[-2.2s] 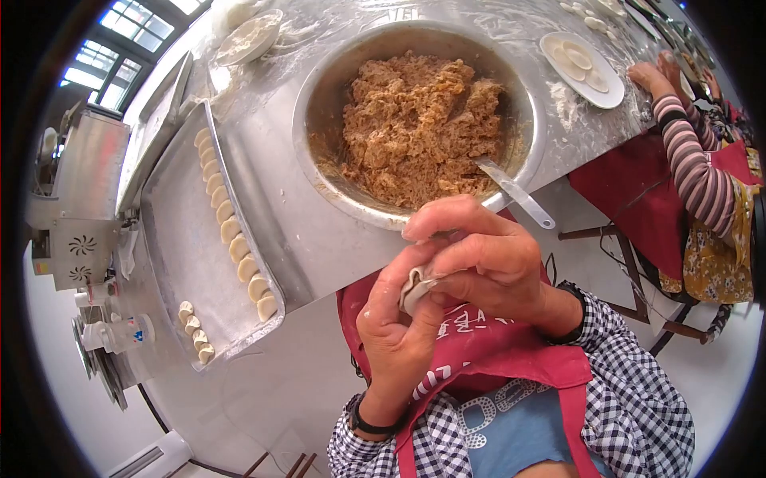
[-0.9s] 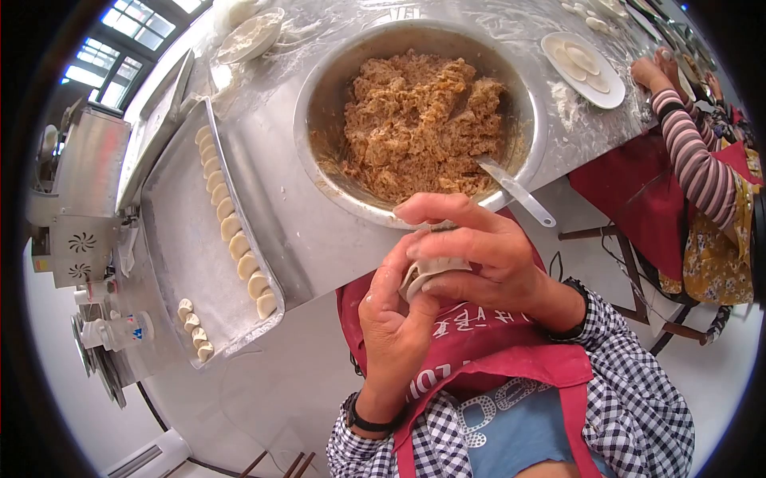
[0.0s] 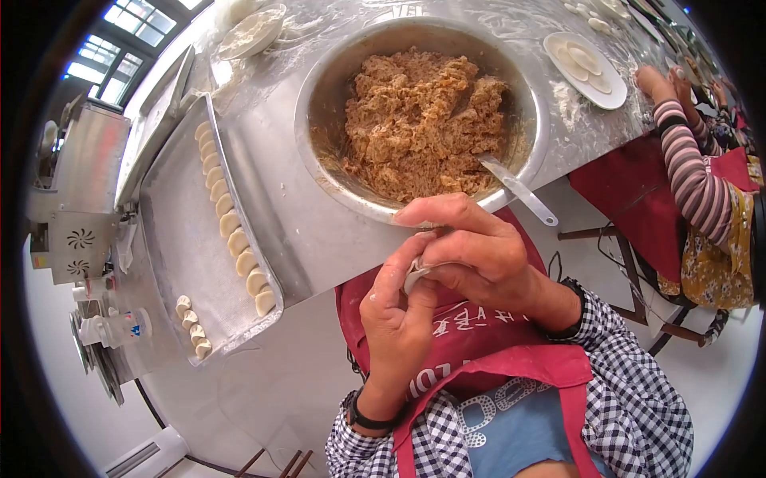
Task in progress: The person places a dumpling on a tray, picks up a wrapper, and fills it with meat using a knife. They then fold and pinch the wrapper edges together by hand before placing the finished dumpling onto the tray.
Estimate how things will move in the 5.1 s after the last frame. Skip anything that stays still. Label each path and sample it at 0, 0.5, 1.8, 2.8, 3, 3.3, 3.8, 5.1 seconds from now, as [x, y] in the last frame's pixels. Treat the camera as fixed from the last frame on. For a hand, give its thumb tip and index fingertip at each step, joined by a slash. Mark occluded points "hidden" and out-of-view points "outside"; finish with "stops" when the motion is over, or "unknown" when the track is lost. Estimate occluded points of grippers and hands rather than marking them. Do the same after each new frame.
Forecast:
white folded dumpling: [421, 272] [421, 256] [423, 272] [423, 269] [419, 267] [425, 263] [428, 271] [434, 281]
left hand: [432, 278]/[419, 235] [415, 271]/[401, 223] [428, 274]/[400, 226] [421, 276]/[402, 230] [423, 273]/[398, 228] [418, 271]/[407, 233] [421, 282]/[402, 226] [379, 271]/[428, 245]
right hand: [428, 269]/[431, 256] [421, 269]/[420, 246] [421, 275]/[422, 256] [416, 276]/[418, 256] [420, 275]/[424, 260] [421, 269]/[428, 254] [418, 281]/[418, 262] [424, 298]/[415, 272]

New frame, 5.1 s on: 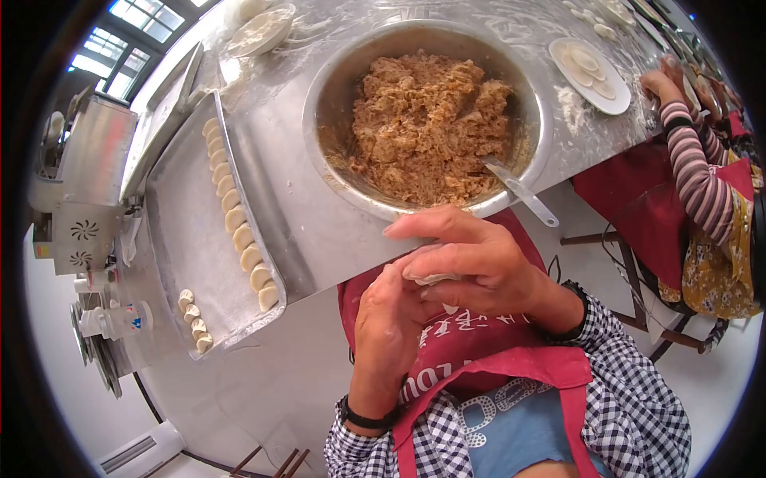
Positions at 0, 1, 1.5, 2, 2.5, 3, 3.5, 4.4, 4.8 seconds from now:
white folded dumpling: [436, 278] [423, 291] [435, 284] [424, 282] [428, 287] [428, 291] [429, 289] [425, 279] [416, 269]
left hand: [383, 268]/[431, 243] [379, 267]/[431, 241] [387, 267]/[435, 242] [390, 263]/[434, 242] [391, 257]/[435, 240] [405, 264]/[429, 238] [403, 272]/[414, 240] [382, 243]/[414, 207] unknown
right hand: [426, 295]/[417, 269] [424, 299]/[427, 284] [426, 303]/[422, 279] [433, 287]/[435, 277] [439, 289]/[438, 278] [443, 286]/[449, 283] [448, 291]/[457, 285] [430, 274]/[421, 240] [420, 264]/[413, 231]

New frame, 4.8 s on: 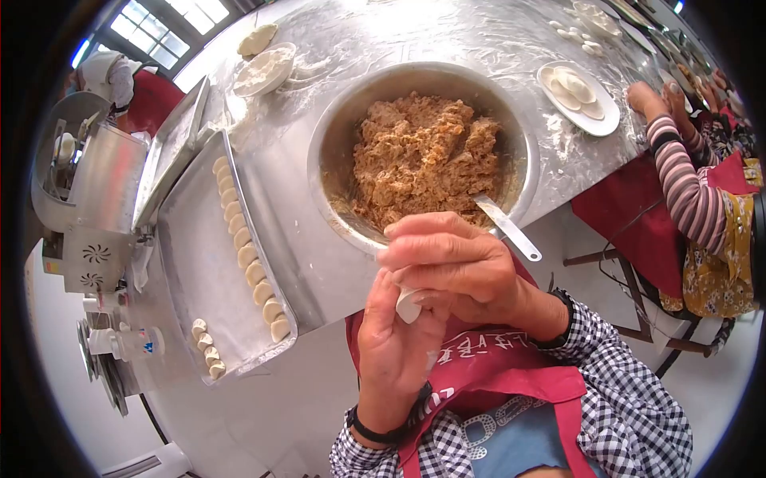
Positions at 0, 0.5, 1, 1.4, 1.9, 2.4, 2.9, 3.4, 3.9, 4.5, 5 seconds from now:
white folded dumpling: [409, 305] [401, 309] [407, 302] [422, 310] [431, 301] [436, 304] [436, 313] [444, 314] [436, 300] [416, 305] [412, 303]
right hand: [413, 300]/[406, 273] [411, 314]/[400, 280] [412, 311]/[409, 300] [426, 323]/[422, 310] [432, 328]/[432, 311] [435, 333]/[436, 319] [438, 331]/[441, 318] [437, 325]/[433, 314] [436, 320]/[436, 303] [419, 302]/[415, 282] [414, 299]/[408, 276]

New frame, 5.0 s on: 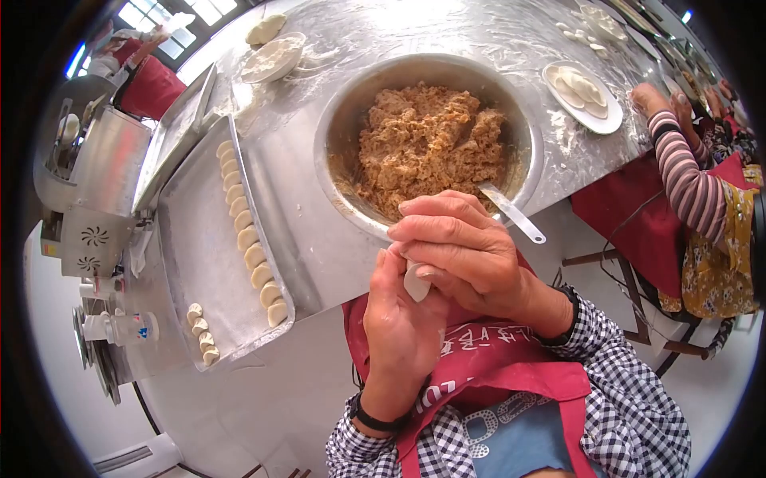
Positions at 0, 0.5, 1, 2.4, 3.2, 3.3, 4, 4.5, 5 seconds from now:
white folded dumpling: [416, 280] [412, 283] [401, 279] [211, 167] [224, 145] [225, 142] [227, 139] hidden hidden
round white dumpling wrapper: hidden hidden hidden hidden hidden hidden hidden [591, 79] [576, 81]
left hand: [374, 254]/[420, 230] [371, 255]/[415, 228] [360, 263]/[397, 234] [209, 163]/[207, 162] [212, 157]/[214, 153] [213, 154]/[215, 150] [210, 151]/[213, 148] [148, 223]/[158, 206] [303, 329]/[318, 306]
right hand: [419, 275]/[414, 250] [419, 280]/[413, 251] [400, 289]/[397, 254] [577, 191]/[573, 165] [541, 187]/[539, 168] [538, 188]/[535, 169] [549, 183]/[545, 168] [593, 111]/[592, 101] [577, 81]/[574, 73]

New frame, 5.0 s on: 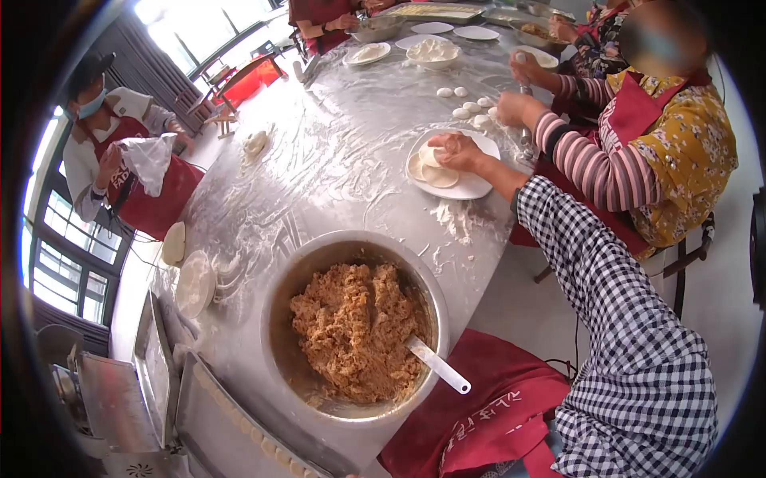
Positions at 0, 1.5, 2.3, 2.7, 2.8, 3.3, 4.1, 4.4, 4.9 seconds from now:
round white dumpling wrapper: [436, 157] [387, 426] [390, 440] [396, 443] [396, 440] [394, 430] stops
flat metal filling knife: [439, 366] [439, 366] [421, 353] [422, 339] [417, 343] [421, 356] [421, 417] [426, 422] [428, 428]
left hand: outside [398, 446]/[364, 417] [390, 441]/[380, 424] [395, 437]/[390, 424] [396, 433]/[390, 420] [379, 426]/[384, 412] [370, 427]/[383, 403] stops
right hand: [438, 154]/[430, 145] [386, 395]/[370, 392] [435, 369]/[424, 371] [422, 349]/[417, 345] [419, 352]/[413, 349] [424, 358]/[418, 356] [447, 422]/[439, 420] [454, 429]/[446, 427] [459, 431]/[451, 430]

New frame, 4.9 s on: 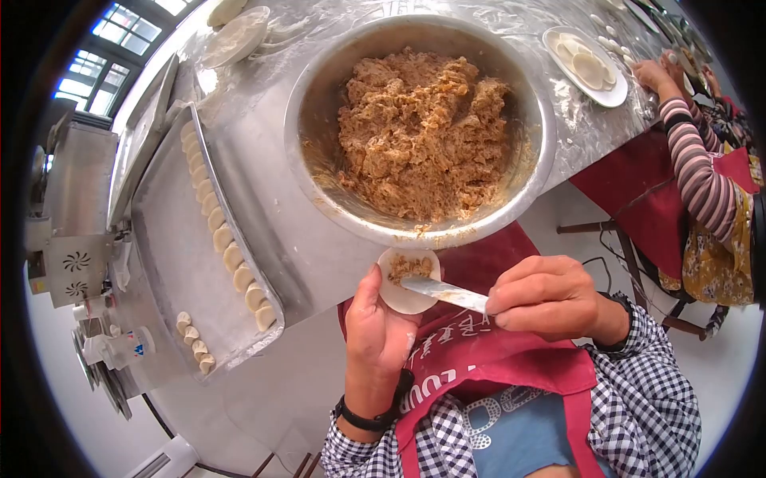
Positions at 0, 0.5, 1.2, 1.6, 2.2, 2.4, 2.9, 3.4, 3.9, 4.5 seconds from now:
round white dumpling wrapper: [408, 280] [411, 276] [415, 276] [405, 281] [395, 279] [400, 285] [414, 295] [415, 290] [423, 298] [437, 302]
flat metal filling knife: [463, 299] [514, 239] [495, 252] [452, 292] [465, 298] [478, 287] [491, 266] [528, 184] [538, 190] [538, 190]
left hand: [370, 267]/[402, 245] [371, 262]/[403, 238] [374, 257]/[402, 233] [367, 270]/[395, 247] [360, 272]/[386, 247] [363, 272]/[392, 250] [377, 273]/[405, 264] [382, 276]/[402, 252] [393, 284]/[416, 256] [462, 325]/[445, 263]
right hand: [508, 323]/[505, 315] [546, 257]/[546, 248] [543, 253]/[541, 240] [498, 322]/[493, 313] [509, 314]/[509, 305] [519, 277]/[511, 272] [535, 244]/[525, 239] [546, 193]/[546, 180] [480, 323]/[473, 311] [453, 301]/[459, 289]

